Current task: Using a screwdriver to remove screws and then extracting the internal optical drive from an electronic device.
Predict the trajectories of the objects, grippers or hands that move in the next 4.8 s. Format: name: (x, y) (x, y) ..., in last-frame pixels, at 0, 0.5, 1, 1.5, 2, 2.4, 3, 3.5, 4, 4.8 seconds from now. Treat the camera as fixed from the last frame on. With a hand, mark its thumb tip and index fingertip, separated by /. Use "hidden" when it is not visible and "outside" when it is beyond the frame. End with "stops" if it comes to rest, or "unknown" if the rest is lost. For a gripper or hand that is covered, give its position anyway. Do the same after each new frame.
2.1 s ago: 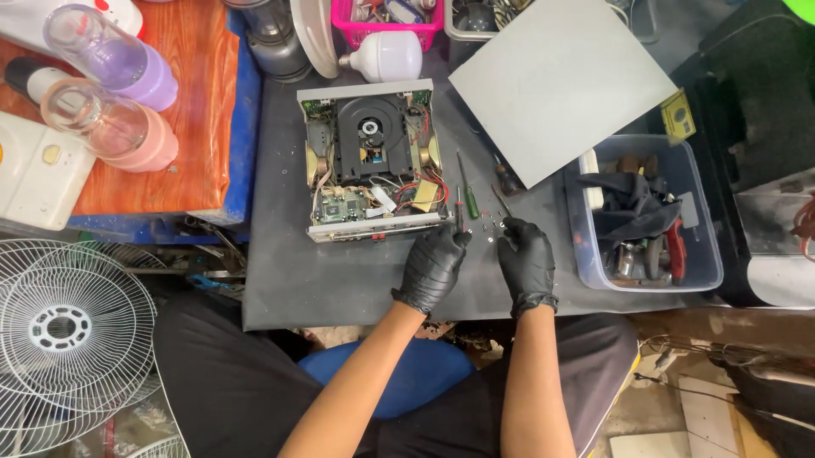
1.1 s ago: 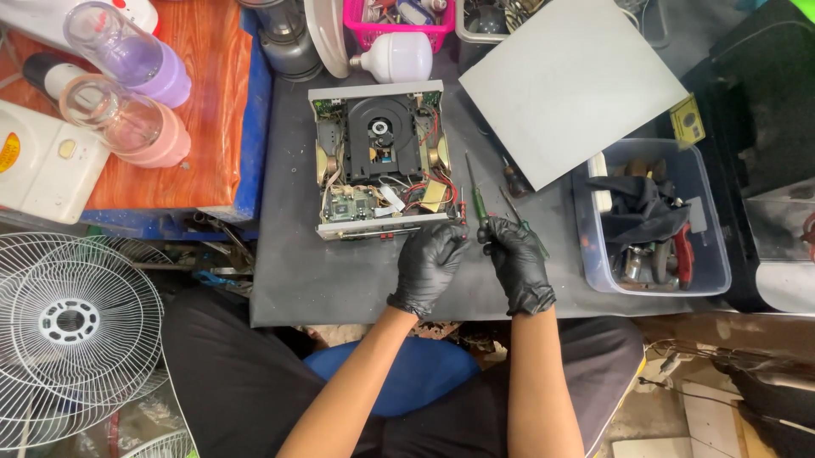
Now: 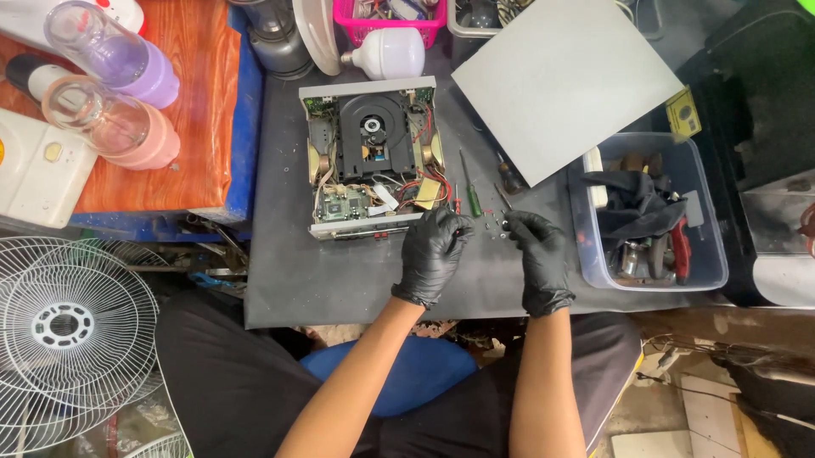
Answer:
left hand: (470, 229)/(469, 227) (479, 244)/(476, 240) (478, 246)/(480, 241) (476, 231)/(477, 227) (478, 246)/(478, 240) (483, 251)/(481, 253) (480, 250)/(473, 250) (377, 233)/(385, 224) (326, 250)/(300, 215) (317, 239)/(308, 229)
right hand: (506, 221)/(507, 217) (508, 235)/(502, 228) (493, 234)/(492, 234) (495, 228)/(491, 227) (498, 224)/(496, 224) (497, 225)/(497, 228) (493, 224)/(499, 224) (484, 224)/(487, 221) (435, 233)/(443, 234) (396, 257)/(405, 252)

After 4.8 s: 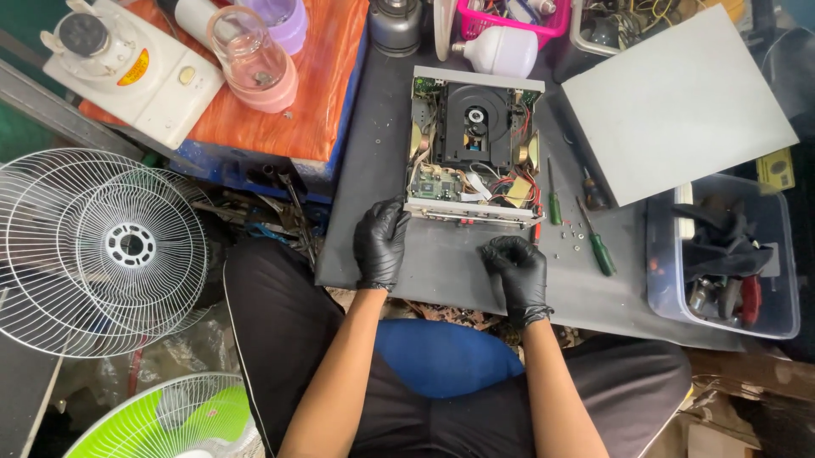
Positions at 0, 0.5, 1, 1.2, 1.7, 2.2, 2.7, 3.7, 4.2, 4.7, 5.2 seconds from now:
left hand: (411, 212)/(405, 200) (417, 214)/(403, 198) (420, 205)/(419, 194) (421, 205)/(421, 197) (422, 205)/(423, 199) (436, 206)/(436, 189) (508, 223)/(512, 204) (507, 222)/(507, 207) (507, 217)/(508, 205) (527, 221)/(524, 207) (503, 227)/(519, 211)
right hand: (478, 245)/(488, 242) (471, 248)/(482, 246) (474, 248)/(481, 246) (474, 249)/(480, 246) (474, 246)/(479, 245) (475, 247)/(481, 243) (517, 232)/(526, 230) (521, 217)/(530, 219) stops

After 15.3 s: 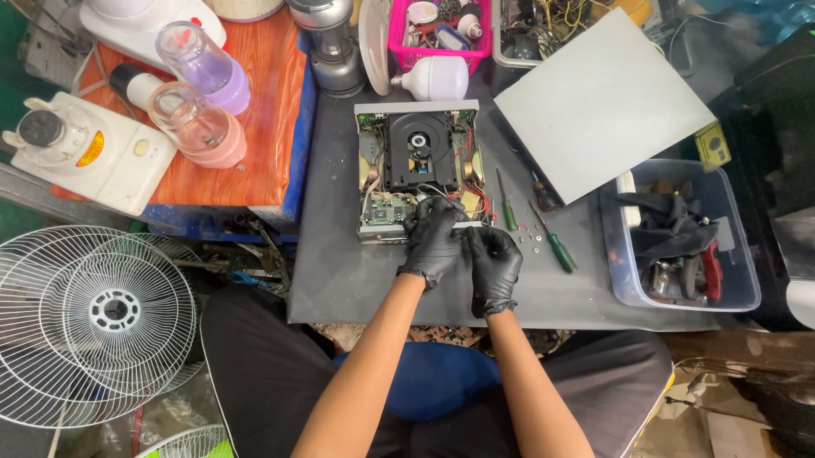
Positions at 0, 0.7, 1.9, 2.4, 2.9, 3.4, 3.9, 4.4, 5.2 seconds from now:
left hand: (455, 232)/(464, 222) (455, 234)/(465, 222) (458, 234)/(466, 225) (475, 230)/(473, 206) (521, 268)/(518, 254) (525, 255)/(527, 252) (523, 258)/(519, 240) (396, 224)/(358, 198) (375, 216)/(353, 200)
right hand: (470, 226)/(474, 232) (466, 227)/(474, 233) (469, 227)/(476, 230) (526, 240)/(532, 240) (530, 249)/(527, 245) (544, 240)/(548, 233) (541, 226)/(541, 220) (470, 238)/(473, 213) (451, 244)/(456, 231)

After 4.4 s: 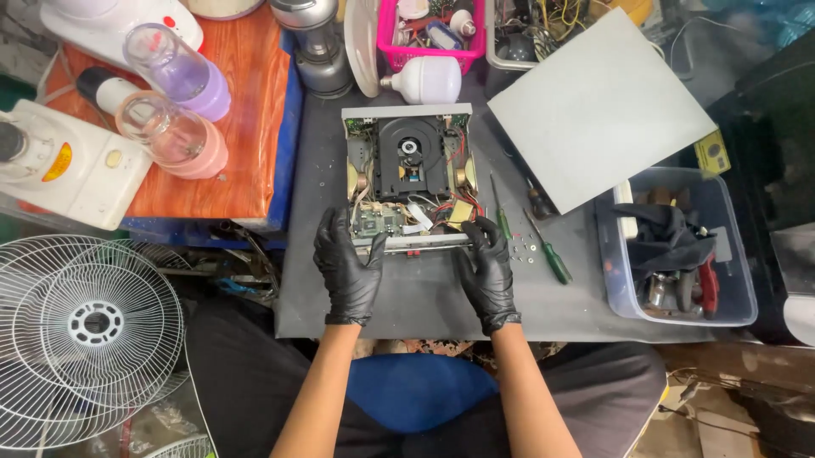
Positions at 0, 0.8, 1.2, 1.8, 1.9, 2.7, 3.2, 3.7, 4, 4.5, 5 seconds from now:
open silver disc player chassis: (410, 178) (421, 174) (422, 174) (421, 174) (424, 177) (420, 170) (416, 167) (412, 194) (411, 210) stops
left hand: (384, 236)/(343, 210) (363, 225)/(340, 209) (359, 223)/(342, 216) (348, 211)/(333, 205) (351, 213)/(339, 208) (348, 187)/(351, 207) (338, 186)/(347, 201) (347, 219)/(350, 235) (350, 248)/(350, 265) (351, 250)/(346, 256) (340, 233)/(325, 212)
right hand: (461, 249)/(464, 223) (442, 255)/(447, 243) (445, 254)/(447, 248) (449, 250)/(448, 240) (476, 238)/(477, 226) (437, 228)/(458, 221) (441, 226)/(456, 211) (438, 252)/(456, 221) (432, 261)/(465, 234) (439, 272)/(467, 247) (458, 266)/(479, 252)

